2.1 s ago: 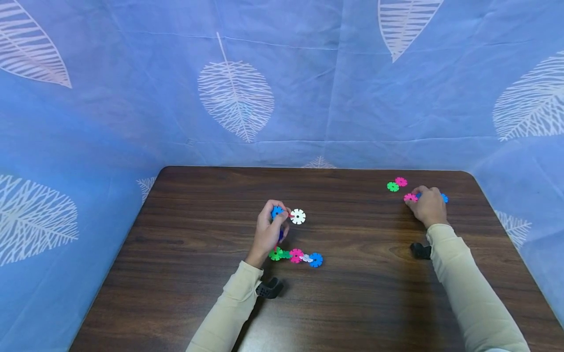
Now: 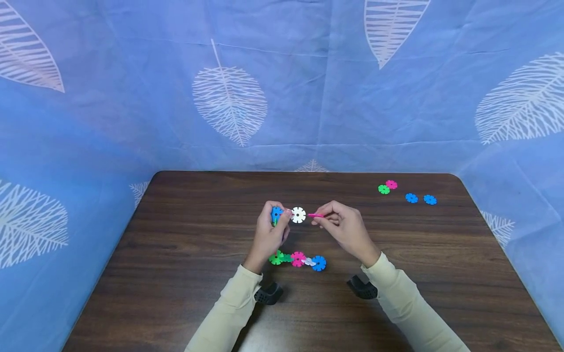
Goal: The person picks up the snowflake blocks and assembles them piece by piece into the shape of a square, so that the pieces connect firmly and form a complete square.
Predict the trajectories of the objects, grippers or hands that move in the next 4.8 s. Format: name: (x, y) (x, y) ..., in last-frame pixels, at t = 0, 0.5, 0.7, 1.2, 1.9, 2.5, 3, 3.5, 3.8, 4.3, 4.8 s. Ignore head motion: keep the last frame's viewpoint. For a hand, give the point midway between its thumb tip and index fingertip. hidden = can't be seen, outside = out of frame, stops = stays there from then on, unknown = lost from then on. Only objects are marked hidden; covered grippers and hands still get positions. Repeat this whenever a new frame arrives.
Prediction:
multicolored snowflake block assembly: (292, 242) (292, 244) (293, 244) (296, 245) (288, 240) (283, 237) stops
pink snowflake block: (316, 215) (313, 219) (314, 219) (316, 219) (305, 214) (299, 213) (298, 210) (294, 211) (295, 209) (293, 209) (298, 209)
blue snowflake block: (412, 198) (412, 198) (412, 198) (412, 198) (412, 198) (412, 198) (412, 198) (410, 195) (411, 198) (404, 198) (370, 200)
left hand: (295, 212) (296, 215) (296, 214) (300, 217) (291, 212) (285, 211) (284, 209) (280, 210) (280, 208) stops
right hand: (322, 219) (319, 221) (318, 221) (320, 221) (343, 220) (392, 206) (421, 200) (420, 197) (420, 199) (414, 198) (380, 200)

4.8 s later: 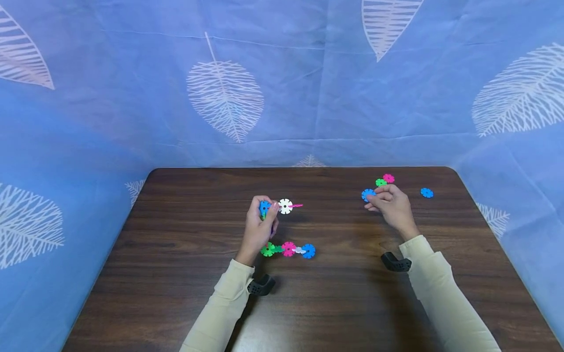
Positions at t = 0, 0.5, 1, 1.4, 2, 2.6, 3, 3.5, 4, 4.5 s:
multicolored snowflake block assembly: (281, 232) (284, 232) (286, 235) (286, 234) (287, 235) (289, 237) (291, 234) (293, 228) (300, 226) (300, 231)
pink snowflake block: (296, 205) (302, 208) (306, 212) (304, 213) (304, 214) (307, 218) (305, 212) (303, 204) (304, 202) (286, 207)
blue snowflake block: (368, 196) (337, 203) (323, 212) (319, 211) (317, 212) (317, 216) (316, 211) (314, 202) (315, 198) (291, 198)
left hand: (282, 205) (286, 207) (290, 210) (290, 210) (289, 210) (293, 214) (291, 210) (288, 204) (291, 208) (293, 213)
right hand: (377, 194) (346, 203) (330, 214) (326, 214) (323, 214) (323, 217) (325, 213) (314, 244) (326, 227) (330, 219)

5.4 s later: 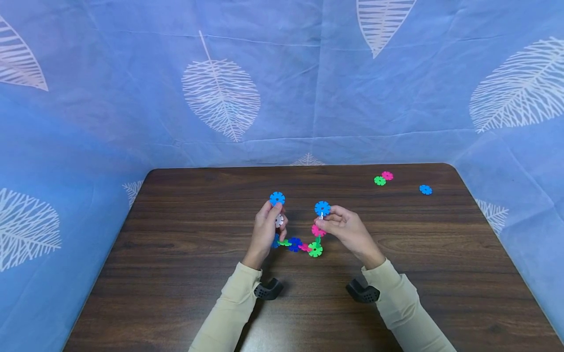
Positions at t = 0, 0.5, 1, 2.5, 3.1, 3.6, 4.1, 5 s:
pink snowflake block: (283, 209) (282, 210) hidden (271, 208) (270, 209) (273, 209) (277, 211) hidden
blue snowflake block: (278, 198) (277, 200) (275, 199) (264, 198) (263, 198) (266, 199) (272, 200) (275, 204)
green snowflake block: (380, 181) (380, 181) (380, 181) (382, 183) (380, 187) (346, 185) (307, 199) (288, 206)
left hand: (289, 208) (290, 207) (289, 204) (276, 206) (276, 206) (279, 207) (283, 209) (285, 212)
right hand: (325, 218) (331, 212) (360, 201) (390, 185) (389, 187) (355, 187) (315, 204) (298, 209)

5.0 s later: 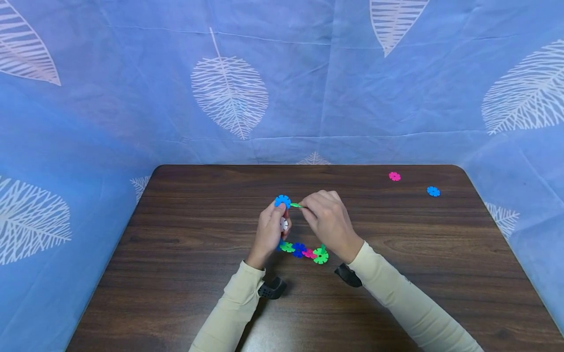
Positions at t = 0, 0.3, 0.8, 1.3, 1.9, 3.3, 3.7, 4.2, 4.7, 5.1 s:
multicolored snowflake block assembly: (303, 235) (303, 234) (304, 238) (305, 240) (302, 234) (290, 229) (288, 227) (290, 227) (293, 228) (297, 232)
pink snowflake block: hidden hidden (290, 218) hidden hidden hidden hidden hidden (268, 214) (272, 216)
blue snowflake block: (282, 202) (284, 203) (287, 206) (288, 209) (279, 207) (267, 205) (266, 204) (268, 203) (273, 204) (279, 207)
green snowflake block: (296, 205) (295, 206) (296, 208) (298, 212) (293, 207) (279, 205) (278, 203) (280, 204) (285, 205) (290, 208)
blue snowflake block: (434, 192) (434, 192) (434, 192) (434, 192) (434, 192) (438, 193) (416, 193) (355, 195) (320, 203) (304, 210)
left hand: (292, 211) (292, 211) (294, 214) (297, 202) (294, 204) (281, 201) (281, 200) (282, 200) (288, 201) (293, 204)
right hand: (305, 208) (304, 208) (304, 211) (303, 215) (378, 192) (447, 191) (427, 190) (364, 195) (329, 202) (313, 210)

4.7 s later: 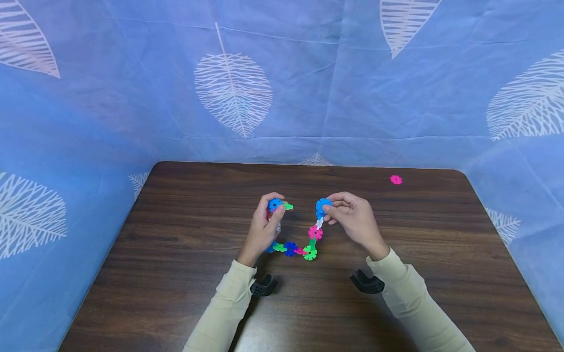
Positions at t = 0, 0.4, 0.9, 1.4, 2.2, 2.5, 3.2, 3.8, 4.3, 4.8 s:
pink snowflake block: (270, 215) (274, 217) (277, 219) (280, 221) hidden hidden hidden hidden hidden (267, 216)
blue snowflake block: (275, 205) (281, 209) (282, 210) (284, 213) (278, 211) (277, 209) (272, 208) stops
blue snowflake block: (324, 206) (309, 212) (305, 213) (305, 215) (298, 213) (298, 211) (292, 207) (291, 204) (291, 206) (296, 207)
pink snowflake block: (396, 180) (396, 180) (396, 180) (396, 180) (396, 180) (396, 180) (396, 180) (395, 179) (397, 180) (382, 182)
left hand: (291, 203) (296, 206) (298, 207) (300, 210) (294, 209) (293, 206) (288, 205) stops
right hand: (332, 205) (316, 212) (312, 213) (311, 215) (345, 197) (385, 193) (406, 181) (403, 179) (406, 180) (387, 181)

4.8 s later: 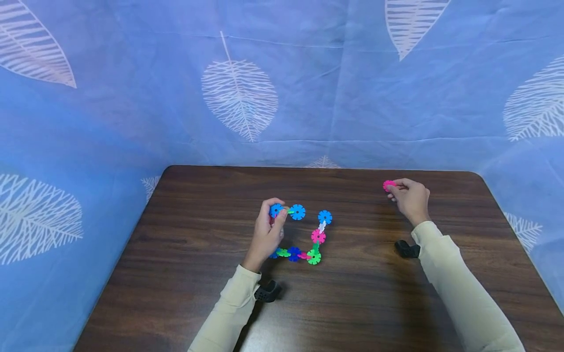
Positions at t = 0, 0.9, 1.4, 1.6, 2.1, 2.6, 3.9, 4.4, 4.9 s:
pink snowflake block: (389, 186) (329, 213) (311, 218) (310, 219) (313, 221) (312, 223) (310, 212) (312, 214) (312, 216)
right hand: (397, 184) (337, 216) (323, 220) (323, 221) (322, 223) (320, 224) (337, 216) stops

